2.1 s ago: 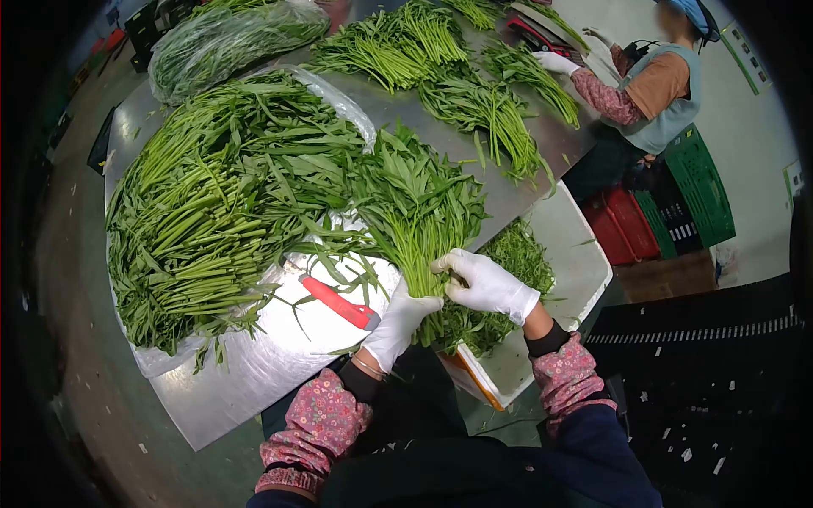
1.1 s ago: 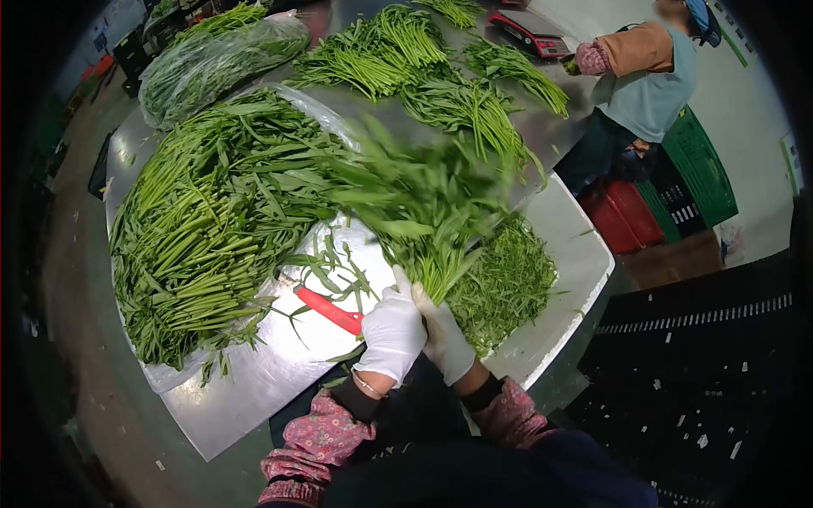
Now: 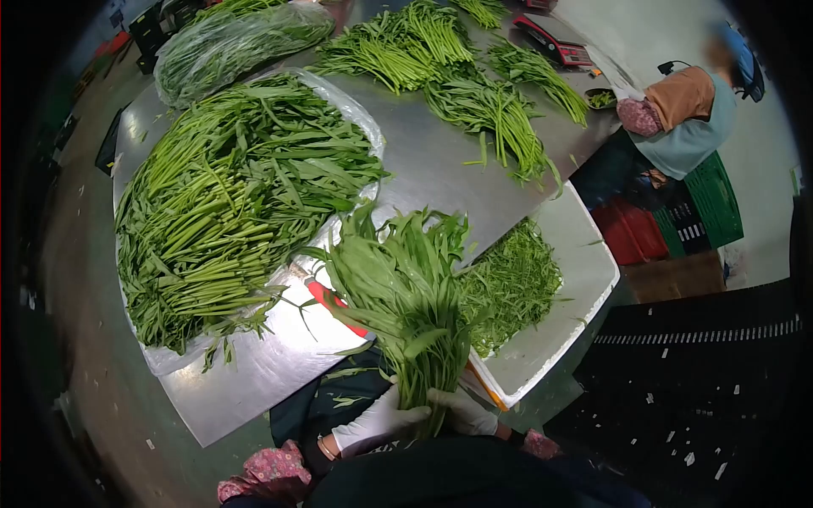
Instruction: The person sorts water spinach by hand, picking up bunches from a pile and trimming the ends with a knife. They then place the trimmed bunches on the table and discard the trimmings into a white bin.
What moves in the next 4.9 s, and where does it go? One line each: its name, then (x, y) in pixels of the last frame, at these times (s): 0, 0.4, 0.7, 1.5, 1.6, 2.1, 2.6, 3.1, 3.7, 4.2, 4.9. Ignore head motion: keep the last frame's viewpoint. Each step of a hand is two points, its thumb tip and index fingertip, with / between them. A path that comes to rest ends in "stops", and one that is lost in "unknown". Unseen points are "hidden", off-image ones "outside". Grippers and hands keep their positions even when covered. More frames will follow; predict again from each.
bunch of water spinach: (409, 305) (384, 308) (391, 308) (652, 202) (654, 134) (511, 99) (503, 95) stops
left hand: (431, 409)/(433, 384) (425, 407)/(412, 382) (424, 430)/(413, 396) (398, 373)/(400, 350) (402, 366)/(405, 344) (419, 342)/(419, 324) (427, 343)/(426, 325) (420, 358)/(421, 341) (400, 352)/(400, 338) (397, 357)/(396, 341) (395, 368)/(399, 345)
right hand: (429, 392)/(409, 373) (408, 391)/(397, 367) (409, 407)/(399, 384) (645, 211)/(641, 206) (646, 155)/(647, 150) (523, 132)/(541, 112) (535, 144)/(541, 150) (524, 166)/(525, 152) (509, 138)/(514, 139) (480, 197)/(484, 193) (514, 119)/(516, 112)

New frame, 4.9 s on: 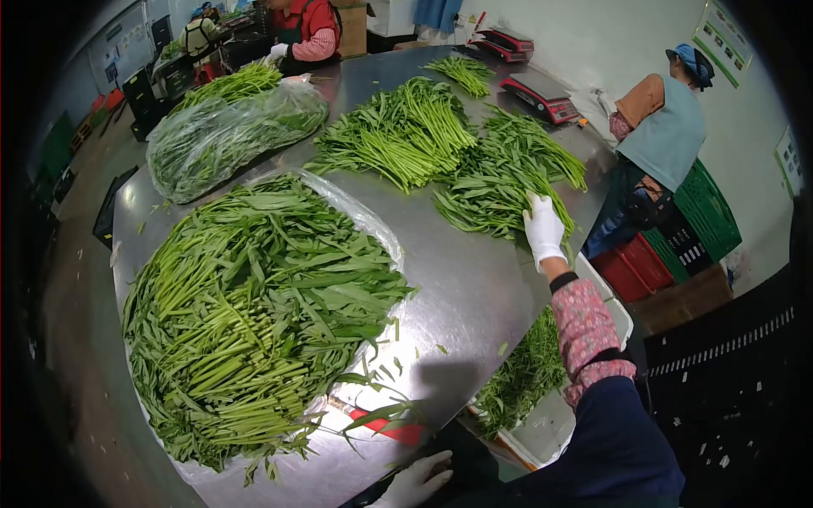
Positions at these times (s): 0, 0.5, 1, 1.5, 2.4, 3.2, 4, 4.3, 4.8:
bunch of water spinach: hidden hidden hidden hidden (185, 242) (196, 239) (225, 204) (247, 186) (175, 269)
left hand: (449, 475)/(447, 454) (469, 466)/(470, 443) (476, 460)/(475, 438) (480, 458)/(478, 436) (384, 481)/(395, 480) (211, 389)/(187, 358) (213, 388)/(188, 354) (177, 319)/(166, 298) (156, 262)/(166, 249)
right hand: (528, 210)/(529, 202) (542, 199)/(544, 200) (514, 214)/(516, 211) (527, 207)/(528, 206) (361, 318)/(355, 311) (210, 249)/(180, 211) (225, 209)/(214, 190) (248, 188)/(241, 175) (219, 290)/(178, 252)

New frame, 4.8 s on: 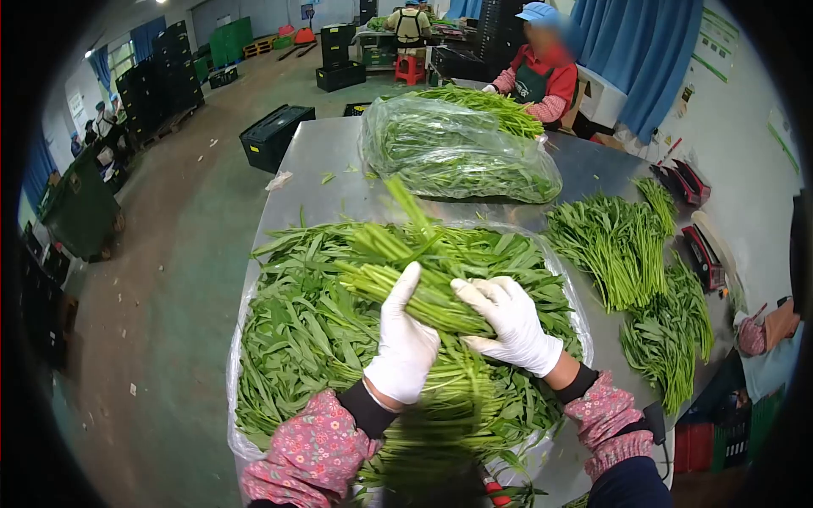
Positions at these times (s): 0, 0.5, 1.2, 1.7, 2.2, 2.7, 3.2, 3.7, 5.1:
bunch of water spinach: (438, 292) (441, 291) outside outside outside outside outside outside outside
red-handled knife: (494, 490) (494, 490) (494, 490) (494, 489) (494, 489) (494, 488) outside outside outside
left hand: (418, 269)/(429, 259) (419, 274)/(426, 258) outside outside unknown
right hand: (471, 338)/(459, 281) (419, 244)/(421, 228) unknown

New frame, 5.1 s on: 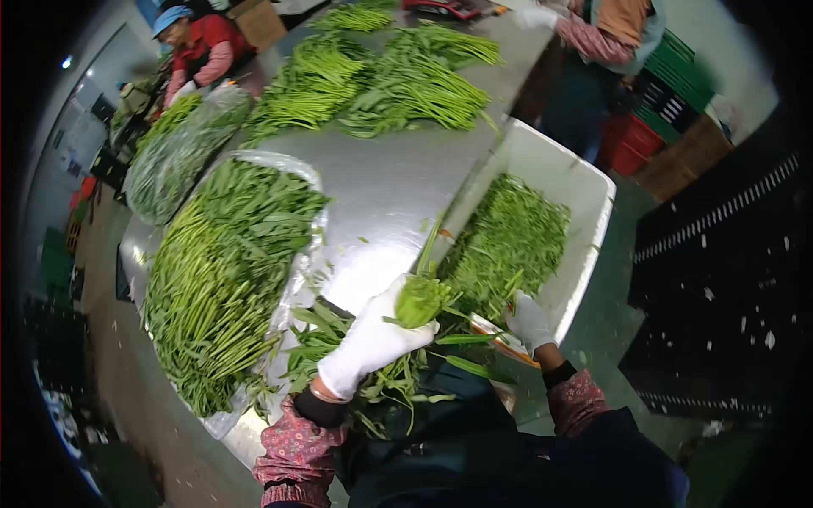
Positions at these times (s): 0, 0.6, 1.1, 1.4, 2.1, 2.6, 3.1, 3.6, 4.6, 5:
bunch of water spinach: (375, 340) (224, 374) (250, 357) (275, 349) (348, 302) (324, 350) (323, 356) (360, 350) (391, 358) (390, 364)
red-handled knife: (512, 307) (353, 253) stops
left hand: (430, 326)/(426, 291) (171, 307)/(183, 296) (173, 295)/(188, 282) (220, 263)/(237, 249) (317, 325)/(318, 292) (340, 369)/(350, 356) (340, 399)/(340, 382) (373, 385)/(373, 364) (367, 415)/(376, 406) (357, 421)/(370, 414)
right hand: (503, 308)/(512, 288) (245, 347)/(237, 285) (448, 258)/(456, 258) (342, 349)/(331, 267) (354, 307)/(340, 292) (311, 345)/(311, 331) (339, 344)/(330, 287) (397, 297)/(395, 285) (432, 339)/(441, 326) (479, 292)/(492, 284)

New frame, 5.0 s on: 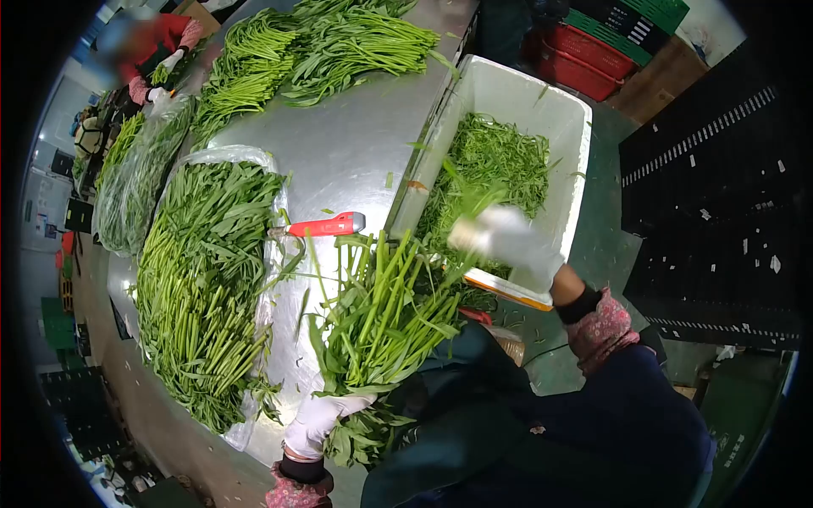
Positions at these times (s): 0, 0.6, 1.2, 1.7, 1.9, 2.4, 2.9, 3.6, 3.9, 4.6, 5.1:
bunch of water spinach: (379, 340) (390, 344) (392, 341) (382, 337) (382, 344) (381, 350) (381, 347) (392, 336) (396, 335) (407, 339) (393, 344)
left hand: (358, 409)/(369, 398) (369, 419)/(369, 379) (381, 414)/(380, 377) (372, 407)/(380, 394) (364, 403)/(372, 396) (362, 412)/(370, 408) (365, 416)/(366, 388) (386, 404)/(371, 354) (395, 396)/(380, 342) (394, 403)/(379, 347) (383, 405)/(366, 352)
right hand: (459, 243)/(473, 231) (440, 287)/(452, 273) (409, 305)/(408, 282) (423, 301)/(427, 267) (442, 254)/(442, 247) (440, 236)/(448, 226) (411, 295)/(413, 275) (497, 199)/(511, 160) (419, 310)/(425, 290) (462, 207)/(460, 201) (482, 215)/(486, 213)

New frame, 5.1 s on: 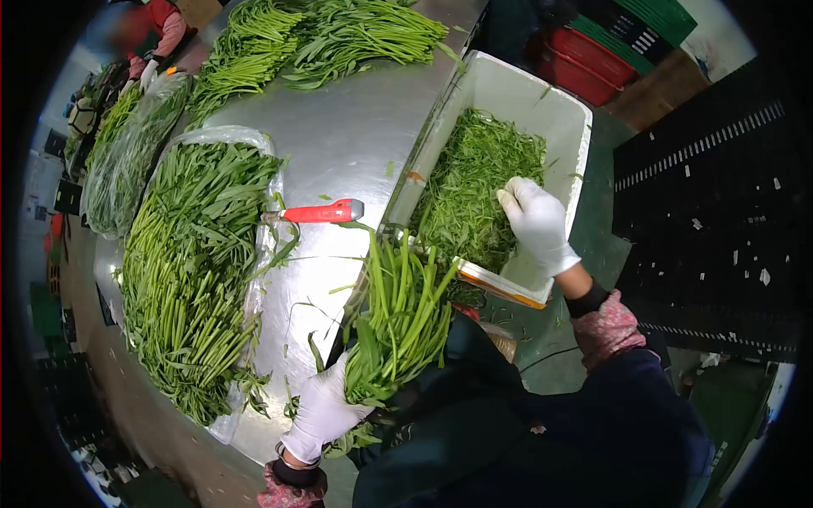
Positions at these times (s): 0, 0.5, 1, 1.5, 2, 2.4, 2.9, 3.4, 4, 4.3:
bunch of water spinach: (391, 337) (394, 339) (381, 311) (345, 301) (332, 315) (331, 327) (337, 344) (343, 358) (344, 364) (349, 358)
left hand: (378, 400)/(362, 344) (379, 407)/(362, 354) (348, 389)/(346, 319) (304, 343)/(319, 295) (293, 343)/(307, 303) (304, 361)/(314, 327) (312, 375)/(324, 342) (325, 386)/(338, 354) (328, 390)/(343, 358) (328, 383)/(344, 350)
right hand: (487, 209)/(491, 207) (467, 226)/(481, 208) (501, 178)/(504, 168) (468, 196)/(478, 170) (433, 225)/(453, 215) (425, 223)/(437, 209) (440, 212)/(455, 210) (437, 262)/(452, 260) (453, 240)/(456, 224) (418, 312)/(427, 308)

